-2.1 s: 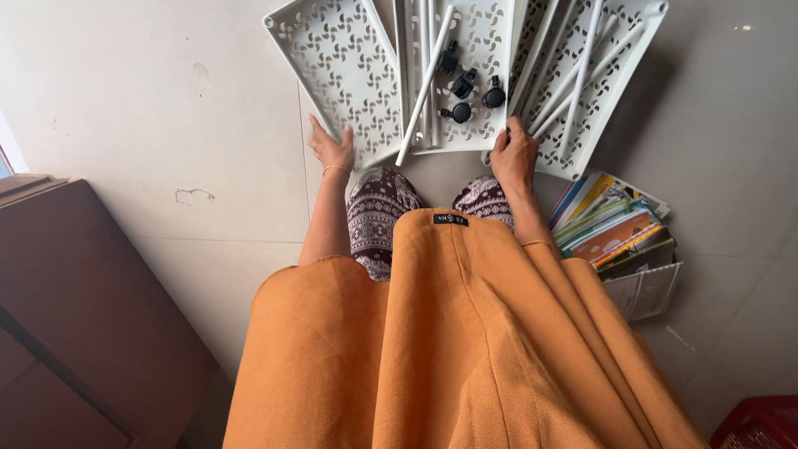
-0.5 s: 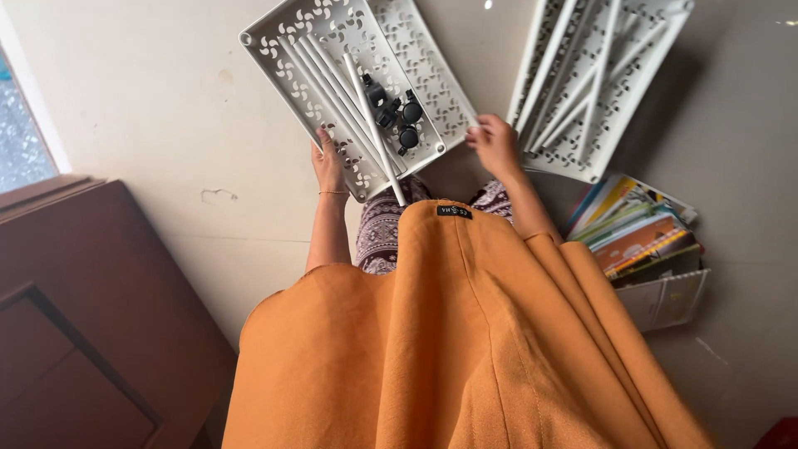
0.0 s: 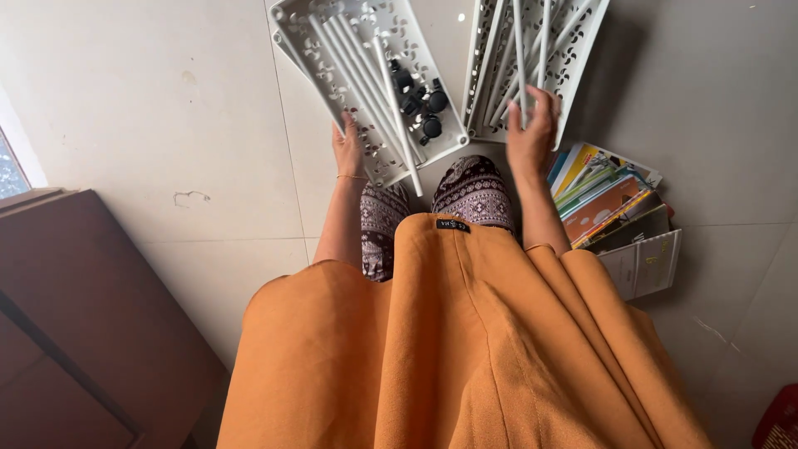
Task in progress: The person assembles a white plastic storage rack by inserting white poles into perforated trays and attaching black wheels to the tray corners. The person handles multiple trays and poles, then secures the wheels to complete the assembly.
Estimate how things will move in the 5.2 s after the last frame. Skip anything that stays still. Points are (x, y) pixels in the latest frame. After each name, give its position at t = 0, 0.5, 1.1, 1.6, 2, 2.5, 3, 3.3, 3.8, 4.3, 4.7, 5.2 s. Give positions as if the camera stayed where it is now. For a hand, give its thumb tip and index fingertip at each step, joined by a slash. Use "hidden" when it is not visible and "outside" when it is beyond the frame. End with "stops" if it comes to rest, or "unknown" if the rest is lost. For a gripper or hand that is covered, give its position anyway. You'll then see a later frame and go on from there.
white perforated tray: (355, 94) (355, 94) (355, 94) (355, 94) (355, 94) (355, 94) (355, 94) (355, 94) (355, 94) (355, 94) (355, 48) outside
white perforated tray: (372, 77) (401, 75) (412, 76) (420, 78) (400, 72) (404, 71) (394, 75) (393, 79) (391, 76) (396, 87) (491, 54) (485, 39)
bunch of white poles: (372, 90) (390, 75) (413, 83) (462, 65) (553, 54) (502, 55) stops
black caster wheel: (436, 100) hidden hidden hidden hidden hidden (517, 85) stops
black caster wheel: (431, 127) (456, 129) (488, 130) (478, 124) (470, 119) (474, 117) (471, 123) (470, 127) (464, 132) (525, 77) hidden hidden
black caster wheel: (413, 101) hidden hidden hidden hidden (547, 40) stops
black caster wheel: (400, 79) (430, 70) (436, 79) (479, 58) (514, 40) (559, 18) stops
left hand: (347, 114)/(359, 119) (377, 113)/(384, 108) (385, 115)/(390, 108) (392, 109)/(398, 104) (367, 106)/(377, 108) (376, 104)/(382, 100) (373, 105)/(379, 103) (373, 108)/(376, 102) (375, 112)/(377, 109) (371, 116)/(381, 118) (408, 141)/(399, 134) (344, 101)/(347, 89)
right hand: (511, 106)/(524, 93) (397, 134)/(442, 65) (426, 124)/(439, 74) (450, 101)/(473, 75) (528, 73)/(561, 44) (501, 77)/(507, 76) (477, 111)/(480, 109) (463, 142)/(469, 114) (459, 140)/(465, 119) (509, 84)/(521, 72) (529, 104)/(529, 104) (514, 99)/(518, 98)

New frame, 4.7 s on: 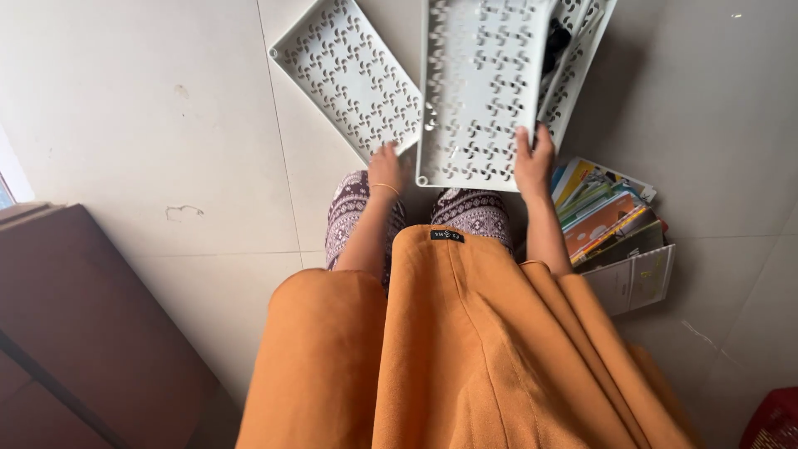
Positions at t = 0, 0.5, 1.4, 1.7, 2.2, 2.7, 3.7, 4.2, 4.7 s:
white perforated tray: (349, 80) (303, 40) (326, 78) (331, 74) (360, 92) (383, 96) (407, 213) (416, 218) (386, 241)
white perforated tray: (484, 87) (477, 74) (410, 96) stops
black caster wheel: (510, 113) (510, 113) (510, 113) (520, 98) (514, 119) (523, 129) outside outside outside
left hand: (402, 157)/(393, 149) (338, 122)/(341, 110) (311, 134)/(318, 126) (326, 135)/(330, 124) (297, 126)/(318, 116) (308, 130)/(339, 117) (321, 178)/(367, 165) (336, 185)/(374, 166) (342, 205)/(375, 185)
right hand: (522, 126)/(521, 126) (507, 120)/(511, 119) (522, 106)/(533, 89) (507, 107)/(522, 89) (502, 125)/(517, 107) (508, 120)/(520, 101) (413, 275)/(420, 232) (414, 266)/(418, 221) (425, 254)/(434, 206)

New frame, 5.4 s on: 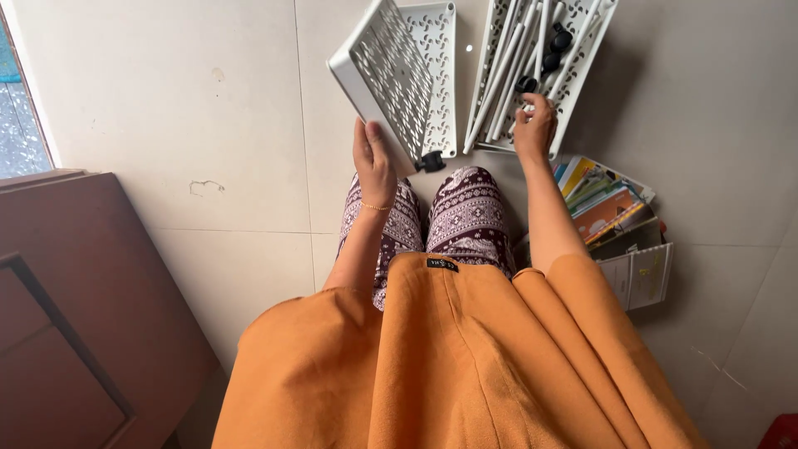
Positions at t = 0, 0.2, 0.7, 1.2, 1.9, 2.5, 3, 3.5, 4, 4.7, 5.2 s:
white perforated tray: (384, 85) (394, 86) (400, 97) (393, 105) (402, 99) (401, 96) (410, 96) (434, 87) (422, 117) (432, 75) (422, 76)
black caster wheel: (431, 161) (434, 169) (438, 176) (421, 191) (419, 203) (423, 203) (436, 194) (453, 191) (461, 188) (449, 129) (451, 122)
black caster wheel: (527, 86) (528, 94) (539, 99) (443, 93) (425, 104) (426, 113) (438, 96) (443, 153) (400, 239) (397, 195) (404, 192)
black caster wheel: (551, 61) (551, 61) (551, 61) (551, 61) (551, 61) (551, 61) (551, 61) (551, 61) (551, 61) (550, 75) (560, 82)
left hand: (373, 126)/(380, 117) (385, 126)/(387, 114) (392, 122)/(395, 115) (372, 105)/(383, 109) (381, 123)/(390, 129) (393, 125)/(401, 133) (398, 130)/(407, 120) (398, 175)/(402, 171) (409, 92)/(400, 72) (419, 98)/(409, 77) (401, 90)/(403, 79)
right hand: (519, 110)/(525, 97) (525, 110)/(532, 84) (526, 104)/(545, 84) (441, 104)/(448, 79) (418, 125)/(431, 93) (417, 131)/(428, 100) (472, 110)/(456, 76) (459, 102)/(449, 97) (457, 120)/(451, 100) (552, 96)/(554, 69) (544, 84)/(571, 75)

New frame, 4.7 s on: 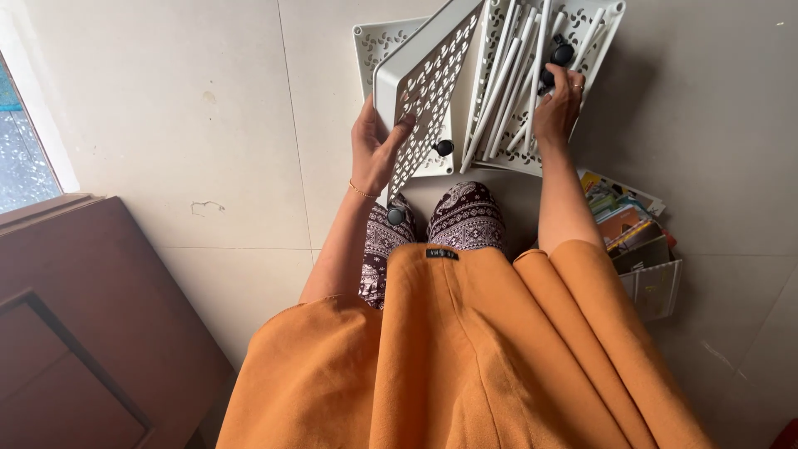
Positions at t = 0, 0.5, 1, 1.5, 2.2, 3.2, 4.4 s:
white perforated tray: (424, 94) (414, 95) (438, 108) (431, 111) (432, 119) (410, 88) (406, 122)
black caster wheel: (395, 215) (402, 211) (411, 231) (412, 237) (450, 235) (407, 149) (417, 165)
black caster wheel: (549, 76) (558, 88) (461, 140) (449, 160) (430, 171) (416, 176) (395, 229)
black caster wheel: (561, 52) (561, 52) (561, 52) (561, 52) (561, 52) (567, 56) (453, 99)
left hand: (412, 119)/(401, 96) (393, 111)/(395, 98) (421, 139)/(414, 120) (398, 130)/(411, 136) (407, 105)/(410, 90) (411, 114)/(397, 127) (409, 123)/(392, 103)
right hand: (551, 98)/(552, 70) (542, 88)/(569, 79) (444, 135)/(464, 99) (431, 151)/(452, 119) (424, 158)/(430, 141) (557, 70)/(578, 47) (440, 114)/(456, 79)

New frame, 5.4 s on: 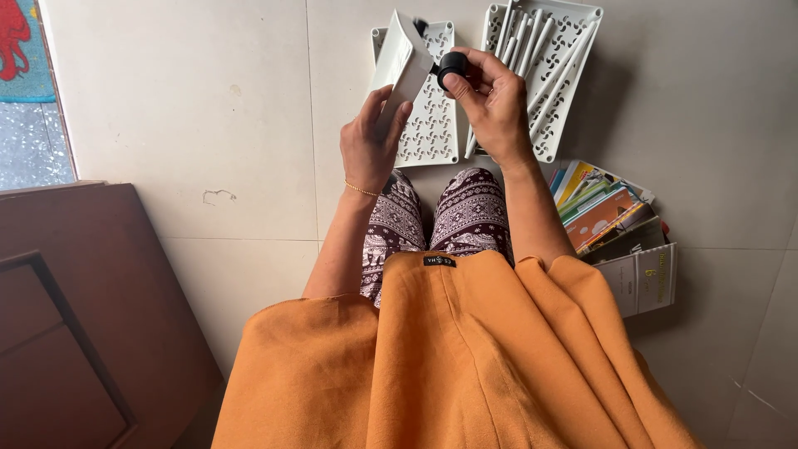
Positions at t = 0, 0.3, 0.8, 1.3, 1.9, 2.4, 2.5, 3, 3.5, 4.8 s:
white perforated tray: (399, 77) (390, 66) (375, 73) (384, 78) (339, 102) (355, 111) (376, 116) (412, 119) (363, 86) (343, 78)
white perforated tray: (420, 100) (420, 100) (420, 100) (420, 100) (422, 103) (506, 56) (537, 61) (571, 96) (527, 77) (527, 77)
black caster wheel: (419, 25) hidden hidden hidden (421, 69) (452, 124) (453, 118) (460, 90) (468, 57) hidden
black caster wheel: hidden hidden hidden hidden (341, 12) (403, 27) (434, 38) (482, 52) hidden hidden
black caster wheel: hidden hidden hidden hidden (259, 131) (273, 100) (297, 93) (340, 83) hidden (363, 77)
black caster wheel: (453, 67) (457, 94) (437, 149) (380, 170) (334, 187) hidden hidden hidden hidden (363, 112)
left hand: (409, 105)/(392, 90) (416, 123)/(405, 108) (404, 154)/(405, 146) (368, 144)/(346, 139) (292, 169)/(282, 156) (285, 149)/(276, 138) (302, 143)/(293, 132) (335, 132)/(328, 118) (295, 132)/(293, 121) (353, 100)/(357, 102)
right hand: (444, 81)/(450, 56) (470, 87)/(457, 76) (430, 116)/(429, 122) (413, 134)/(413, 132) (463, 140)/(463, 142) (534, 124)/(536, 122) (558, 137)/(560, 136) (576, 172)/(577, 172) (528, 128)/(541, 114) (387, 104)/(376, 106)

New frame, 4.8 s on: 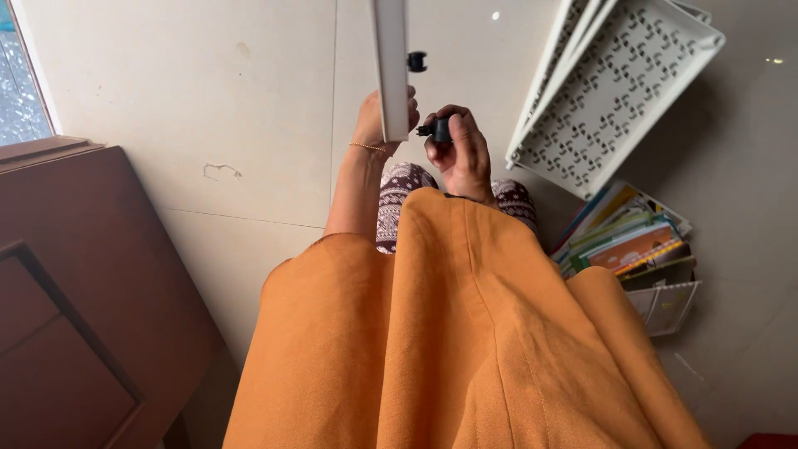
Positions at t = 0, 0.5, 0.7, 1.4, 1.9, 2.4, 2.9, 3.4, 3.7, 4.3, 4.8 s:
white perforated tray: (393, 60) (399, 71) (414, 72) (432, 67) (435, 69) (425, 69) (408, 73) (396, 81) (397, 71) (417, 59) (440, 65)
black caster wheel: (416, 61) (450, 76) hidden hidden hidden hidden hidden (422, 113) (384, 93) (316, 59) (344, 42)
black caster wheel: (436, 130) (456, 155) (455, 159) (444, 150) (436, 157) (431, 160) (435, 167) (432, 168) (432, 158) hidden hidden
left hand: (401, 88)/(405, 90) (418, 99)/(428, 97) (414, 97)/(420, 93) (378, 101)/(345, 81) (370, 107)/(337, 83) (364, 112)/(337, 94) (392, 127)/(400, 124) (407, 128)/(412, 128) (379, 125)/(386, 115) (348, 95)/(325, 73) (362, 90)/(347, 73)
right hand: (459, 117)/(442, 114) (452, 157)/(451, 142) (454, 156)/(452, 145) (459, 138)/(439, 137) (446, 155)/(431, 149) (442, 158)/(430, 151) (437, 181)/(432, 158) (434, 179)/(431, 158) (447, 164)/(440, 144) (513, 131)/(503, 125) (470, 126)/(473, 104)

